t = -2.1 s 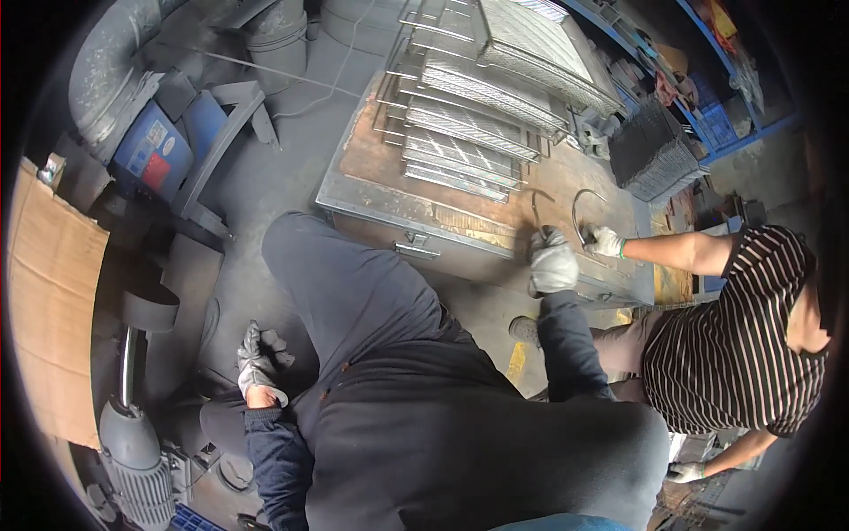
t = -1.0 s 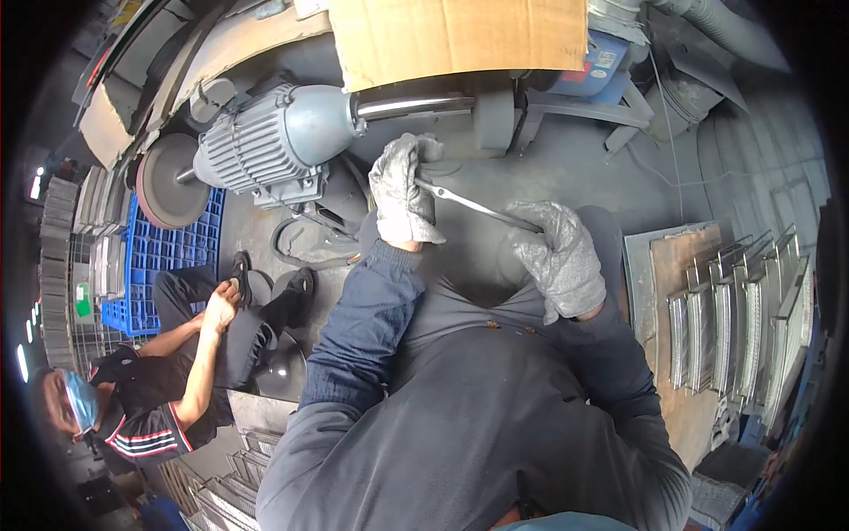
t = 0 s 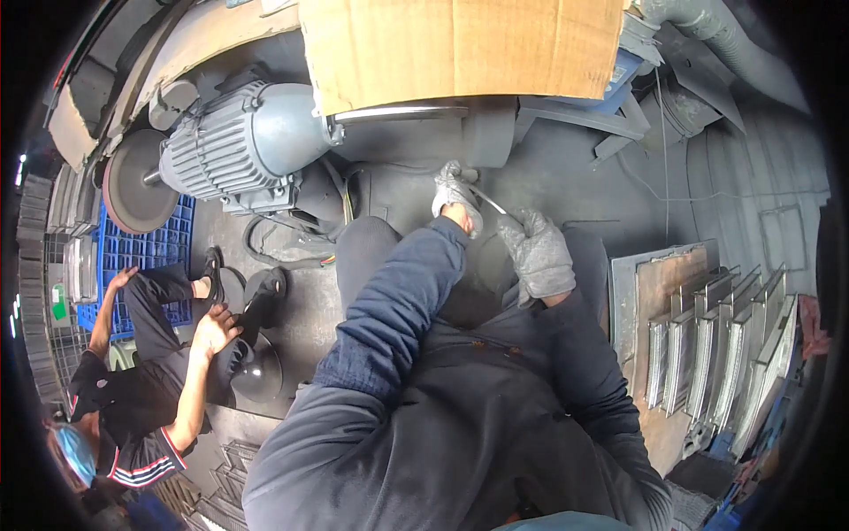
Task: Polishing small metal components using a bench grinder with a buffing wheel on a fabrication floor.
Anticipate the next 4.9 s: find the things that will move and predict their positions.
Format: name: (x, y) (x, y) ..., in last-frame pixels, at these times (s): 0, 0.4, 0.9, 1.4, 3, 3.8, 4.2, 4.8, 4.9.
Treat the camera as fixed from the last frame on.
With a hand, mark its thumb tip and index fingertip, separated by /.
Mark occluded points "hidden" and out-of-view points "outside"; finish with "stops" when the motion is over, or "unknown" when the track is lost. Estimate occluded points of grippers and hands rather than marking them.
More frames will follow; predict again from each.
curved metal strip with center hole: (484, 196) (502, 190) (510, 199) (511, 196) (472, 183) (509, 186) (504, 193) (414, 283) (412, 289)
left hand: (453, 162)/(462, 166) (466, 196)/(481, 201) (484, 202)/(493, 208) (501, 210)/(504, 211) (430, 184)/(427, 185) (473, 220)/(473, 206) (468, 169)/(490, 163) (394, 187)/(406, 186) (384, 189)/(400, 190)
right hand: (503, 225)/(512, 217) (512, 201)/(523, 193) (512, 199)/(525, 188) (512, 196)/(523, 183) (503, 205)/(512, 196) (525, 193)/(532, 187) (530, 214)/(540, 210) (471, 329)/(476, 297) (464, 335)/(471, 304)

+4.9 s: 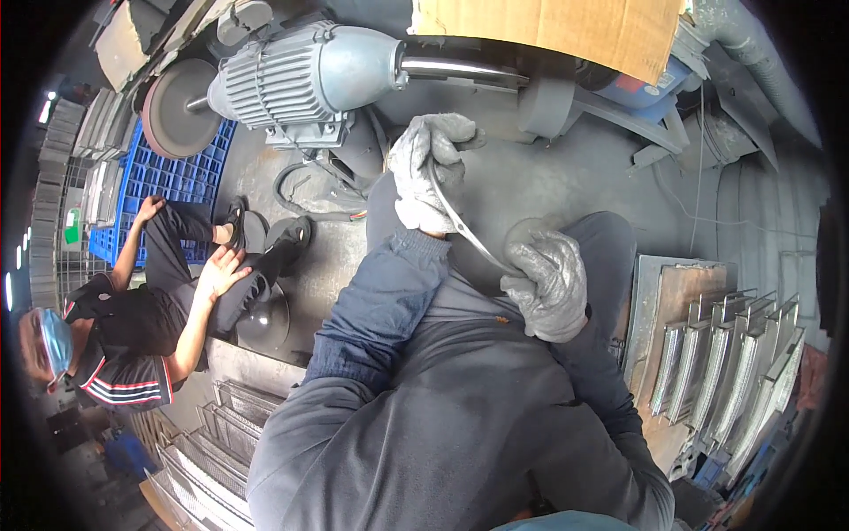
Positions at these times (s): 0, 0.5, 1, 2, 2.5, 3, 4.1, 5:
curved metal strip with center hole: (462, 227) (463, 222) (456, 207) (482, 184) (526, 158) (520, 171) (511, 166) (531, 152)
left hand: (453, 124)/(464, 133) (431, 129)/(453, 137) (405, 96)/(447, 94) (425, 106)/(454, 114) (474, 119)/(477, 122) (471, 111)/(477, 136) (462, 118)/(479, 123) (466, 144)/(473, 125)
right hand: (502, 287)/(516, 252) (505, 274)/(515, 251) (525, 260)/(526, 223) (538, 229)/(552, 206) (574, 220)/(582, 197) (561, 221)/(564, 201) (557, 218)/(557, 201) (573, 218)/(544, 222)

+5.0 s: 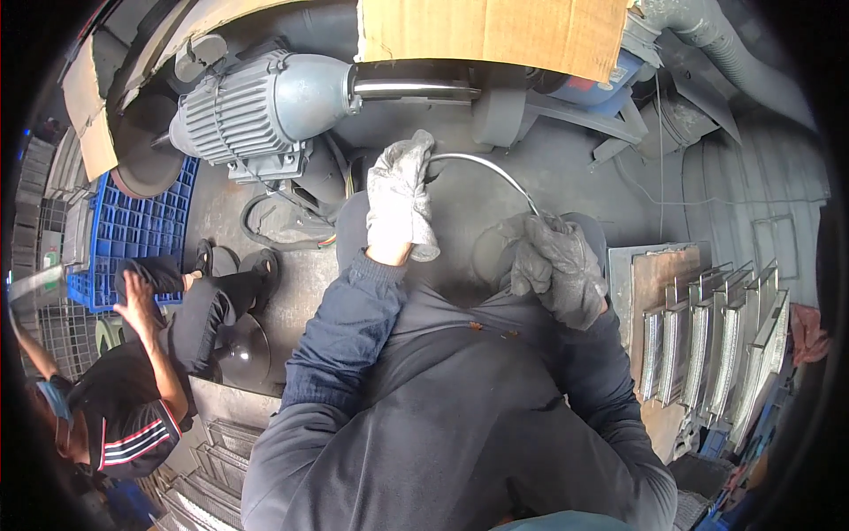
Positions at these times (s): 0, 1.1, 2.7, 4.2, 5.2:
curved metal strip with center hole: (488, 165) (491, 173) (487, 222) (453, 257) (451, 259)
left hand: (424, 164)/(429, 144) (418, 156)/(420, 146) (408, 162)/(419, 163) (413, 153)/(442, 167) (414, 163)/(449, 153)
right hand: (535, 225)/(507, 232) (543, 236)/(516, 245) (500, 170)/(484, 152) (506, 300)/(504, 279) (545, 269)/(519, 243)

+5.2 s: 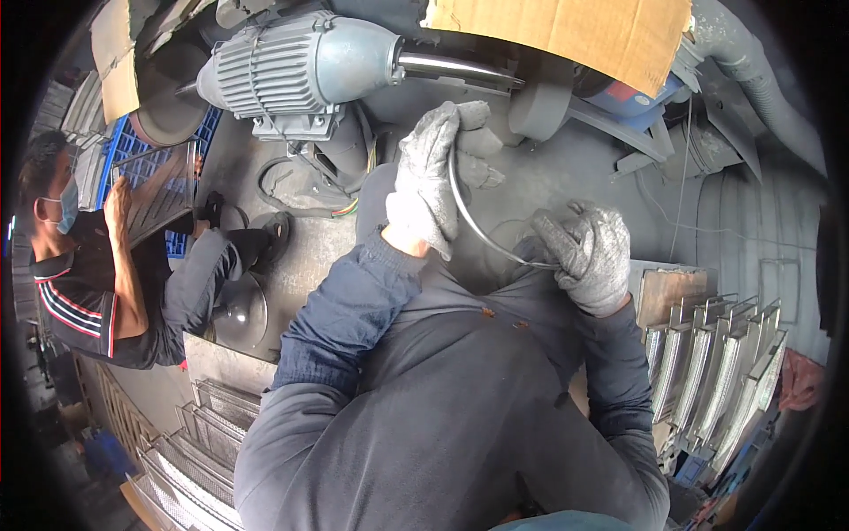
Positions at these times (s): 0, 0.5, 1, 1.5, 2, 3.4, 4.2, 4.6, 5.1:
curved metal strip with center hole: (471, 223) (494, 237) (510, 212) (509, 218) (513, 181) (537, 146) (807, 353) (706, 500) (643, 525)
left hand: (450, 115)/(484, 117) (482, 145)/(481, 120) (467, 124)/(482, 127) (463, 107)/(476, 99) (482, 107)/(493, 112) (483, 155)/(507, 174) (508, 175)/(519, 202) (473, 174)/(495, 177) (492, 173)/(503, 192)
right hand: (562, 254)/(541, 220) (573, 231)/(574, 200) (563, 218)/(577, 193) (564, 220)/(582, 189) (555, 217)/(565, 185) (551, 173)/(553, 177) (729, 417)/(733, 396) (654, 500)/(652, 502) (613, 510)/(609, 508)

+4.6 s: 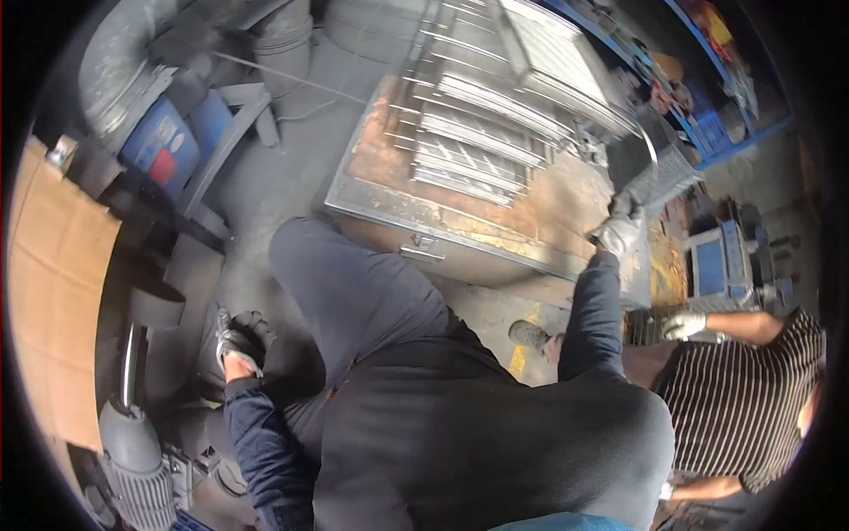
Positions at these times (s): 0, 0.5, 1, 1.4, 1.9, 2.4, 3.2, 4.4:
curved metal strip with center hole: (650, 149) (649, 212) (532, 223) (532, 223) hidden hidden hidden hidden
left hand: (225, 333)/(229, 314) (223, 319)/(242, 312) (238, 347)/(246, 353) (252, 316)/(264, 337) (270, 325)/(270, 307) outside outside outside
right hand: (622, 193)/(624, 193) (620, 226)/(616, 230) (509, 184)/(515, 168) (579, 90)/(590, 73) (453, 127)/(500, 85) (215, 398)/(203, 391) (212, 403)/(204, 395) (230, 385)/(218, 382)

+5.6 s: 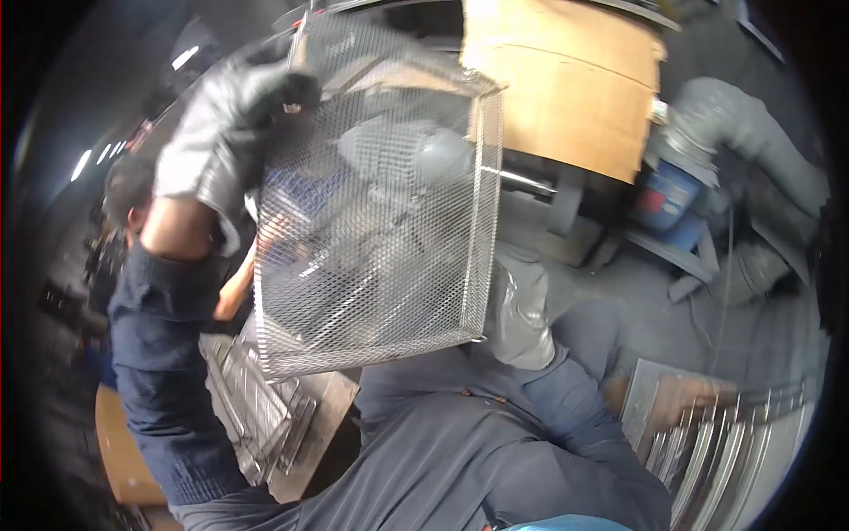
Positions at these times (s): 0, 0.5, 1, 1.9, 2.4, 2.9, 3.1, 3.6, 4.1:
wire mesh tray: (378, 219) (470, 256) (531, 265) (569, 368) (566, 347) (535, 317) (526, 305) (594, 301) (576, 303)
left hand: (298, 82)/(316, 69) (425, 197)/(452, 220) (427, 276)/(461, 266) (567, 312)/(585, 291) (579, 346)/(585, 314) (514, 280)/(523, 269) (454, 243)/(466, 234) (572, 413)/(589, 292) (558, 337)/(553, 261)
right hand: (505, 272)/(478, 253) (489, 306)/(487, 250) (577, 333)/(602, 300) (621, 282)/(615, 282) (618, 290)/(605, 298) (613, 259)/(594, 276) (659, 287)/(636, 281) (606, 304)/(610, 282) (649, 318)/(670, 300)

